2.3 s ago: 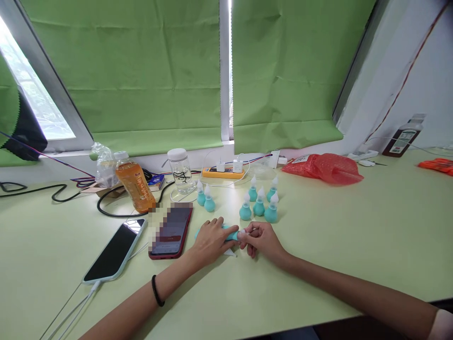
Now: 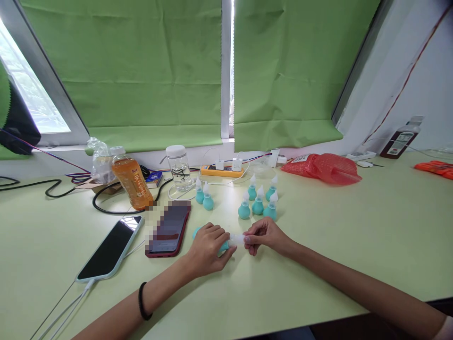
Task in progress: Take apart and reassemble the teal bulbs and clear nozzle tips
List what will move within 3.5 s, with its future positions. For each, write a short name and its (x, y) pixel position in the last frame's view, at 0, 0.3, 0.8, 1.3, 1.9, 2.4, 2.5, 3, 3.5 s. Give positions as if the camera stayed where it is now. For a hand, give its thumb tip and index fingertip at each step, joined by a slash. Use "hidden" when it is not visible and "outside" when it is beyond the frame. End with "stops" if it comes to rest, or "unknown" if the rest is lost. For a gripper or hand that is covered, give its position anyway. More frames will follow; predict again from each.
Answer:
teal bulb: (222, 246) (224, 250) (221, 227) (217, 215) (210, 214) stops
teal bulb: (197, 233) (197, 233) (197, 233) (197, 233) (235, 246) (234, 235) (234, 234) (233, 233) (229, 214)
clear nozzle tip: (241, 240) (241, 244) (230, 217) (219, 199) (208, 203) (210, 199) stops
clear nozzle tip: (228, 251) (228, 251) (228, 251) (228, 251) (255, 223) (238, 212) (237, 212) (234, 210) (226, 201)
clear plastic collar: hidden hidden hidden (218, 244) (248, 229) (237, 219) (237, 218) (235, 217) (228, 207)
left hand: (235, 246)/(230, 245) (237, 251)/(232, 250) (227, 224)/(227, 221) (223, 207)/(219, 208) (214, 213)/(211, 195) (213, 207)/(211, 196) (213, 207)/(209, 193) (233, 230)/(227, 220) (233, 216)/(228, 211)
right hand: (247, 242)/(247, 243) (249, 245)/(251, 249) (239, 259)/(235, 232) (235, 278)/(220, 256) (250, 234)/(248, 233) (242, 238)/(234, 226) (241, 240)/(234, 226) (241, 241)/(232, 233) (245, 233)/(237, 224)

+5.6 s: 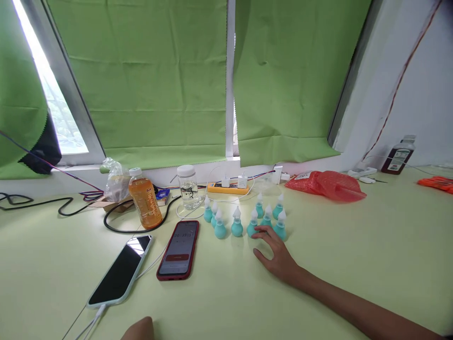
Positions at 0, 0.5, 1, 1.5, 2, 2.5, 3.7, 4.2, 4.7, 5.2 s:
teal bulb: (220, 230) (220, 230) (220, 230) (220, 230) (220, 230) (223, 231) (228, 296) (227, 310) (237, 301) (236, 304)
teal bulb: (237, 229) (237, 229) (237, 229) (237, 229) (237, 229) (236, 227) (267, 258) (268, 256) (271, 251) (268, 250)
clear nozzle tip: (237, 213) (237, 213) (237, 213) hidden hidden hidden (246, 249) (248, 248) (254, 240) (251, 241)
clear plastic collar: hidden hidden hidden hidden hidden hidden (227, 263) (229, 275) (228, 268) hidden
clear plastic collar: (237, 220) (237, 220) (237, 220) hidden hidden hidden (253, 252) (254, 251) (258, 244) (255, 243)
right hand: (258, 249)/(252, 240) (258, 251)/(252, 241) (257, 251)/(252, 245) (258, 251)/(253, 248) (258, 252)/(255, 251) (258, 252)/(255, 252) (258, 261)/(259, 263) (258, 263)/(260, 264) (259, 255)/(260, 249) (257, 254)/(258, 251)

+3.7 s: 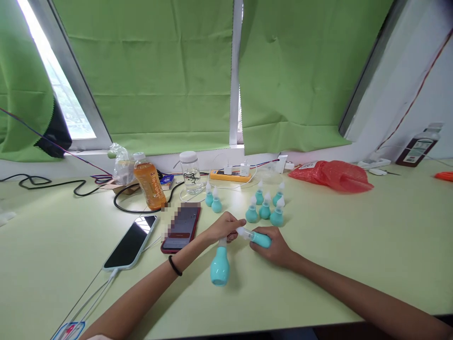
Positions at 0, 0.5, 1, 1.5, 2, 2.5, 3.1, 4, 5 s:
teal bulb: (219, 268) (219, 279) (228, 272) stops
clear nozzle tip: (241, 231) (243, 231) (249, 224) (246, 224) (244, 226) (247, 227) (246, 226) (248, 224) (244, 228)
clear plastic collar: (222, 242) (224, 252) (223, 247) hidden hidden hidden hidden hidden hidden
clear plastic collar: (248, 235) (249, 234) (254, 228) (251, 227) (248, 230) stops
left hand: (249, 219)/(235, 235) (245, 219)/(239, 239) (245, 215)/(239, 227) (240, 231)/(234, 218) (235, 223)/(234, 231) (245, 235)/(248, 224) (242, 230)/(245, 231) (244, 233)/(245, 234) (245, 233)/(244, 237)
right hand: (253, 243)/(253, 244) (253, 244)/(254, 245) (254, 237)/(255, 232) (251, 236)/(253, 234) (250, 235)/(250, 241) stops

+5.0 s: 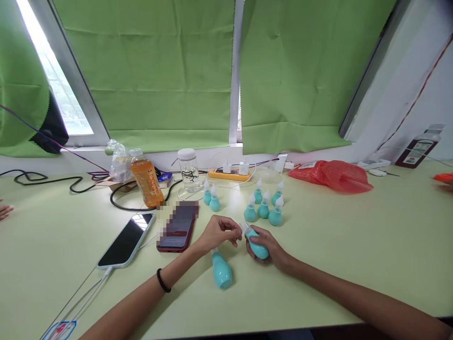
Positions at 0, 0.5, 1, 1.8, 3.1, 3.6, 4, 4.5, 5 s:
teal bulb: (258, 245) (257, 244) (259, 239) (254, 246) (257, 232) (247, 231) stops
clear nozzle tip: (242, 227) (240, 228) (231, 233) stops
clear plastic collar: (246, 230) (246, 227) (248, 222) (241, 236) (218, 205) (225, 216) (224, 213) (227, 218) (225, 216)
left hand: (243, 232)/(242, 236) (243, 229)/(243, 241) (229, 215)/(227, 219) (239, 226)/(234, 235) (222, 202)/(219, 211) (230, 217)/(229, 218) (229, 215)/(228, 212) (220, 220)/(229, 216) (225, 242)/(217, 239)
right hand: (249, 236)/(247, 240) (248, 237)/(247, 239) (253, 231)/(253, 235) (244, 248)/(250, 253) (250, 232)/(247, 232) (249, 230)/(246, 218) (248, 236)/(245, 220) stops

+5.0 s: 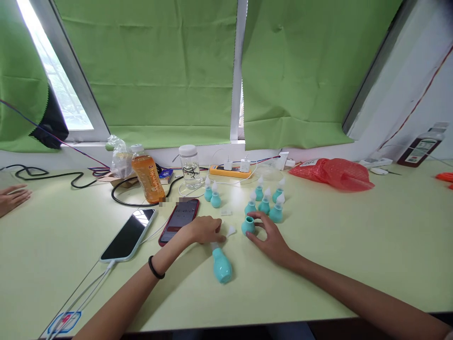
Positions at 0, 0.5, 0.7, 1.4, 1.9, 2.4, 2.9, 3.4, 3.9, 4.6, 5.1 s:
teal bulb: (222, 266) (245, 258) (257, 247) (258, 244) (253, 245) (253, 248) (252, 249) (253, 247) (250, 252) (252, 259) (263, 242)
clear nozzle tip: hidden (231, 225) (237, 225) (223, 231) hidden hidden hidden hidden hidden hidden hidden
clear plastic collar: (215, 246) (236, 235) (244, 232) (245, 234) (239, 240) (239, 243) (238, 243) (238, 242) (231, 248) (235, 255) (227, 223)
left hand: (225, 238)/(217, 235) (239, 225)/(233, 215) (243, 227)/(238, 220) (228, 232)/(227, 227) (234, 244)/(243, 232) (234, 243)/(240, 246) (234, 241)/(234, 245) (219, 228)/(220, 231) (240, 247)/(235, 250) (239, 244)/(227, 261) (228, 224)/(227, 235)
right hand: (250, 232)/(248, 216) (253, 261)/(250, 229) (248, 261)/(245, 226) (250, 246)/(245, 234) (245, 249)/(240, 239) (245, 250)/(238, 240) (245, 251)/(238, 238) (245, 252)/(241, 239) (242, 258)/(240, 249) (242, 269)/(242, 259) (254, 245)/(254, 235)

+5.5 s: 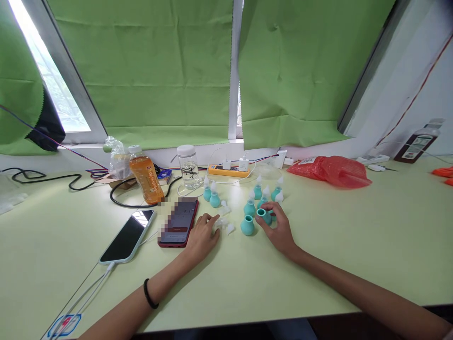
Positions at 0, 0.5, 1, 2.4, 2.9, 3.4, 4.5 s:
teal bulb: (275, 212) (275, 212) (277, 208) (249, 250) (258, 243) (251, 258) (254, 262)
clear nozzle tip: (280, 196) (280, 196) hidden (228, 228) (217, 223) hidden (202, 228)
left hand: (216, 230)/(220, 217) (221, 232)/(224, 221) (222, 232)/(225, 222) (226, 220)/(226, 242) (214, 227)/(219, 216) (239, 243)/(239, 241) (232, 243)/(235, 243)
right hand: (259, 217)/(261, 211) (256, 218)/(255, 210) (269, 205)/(268, 196) (251, 259)/(233, 261) (249, 245)/(242, 229) (242, 246)/(239, 240) (242, 244)/(242, 244)

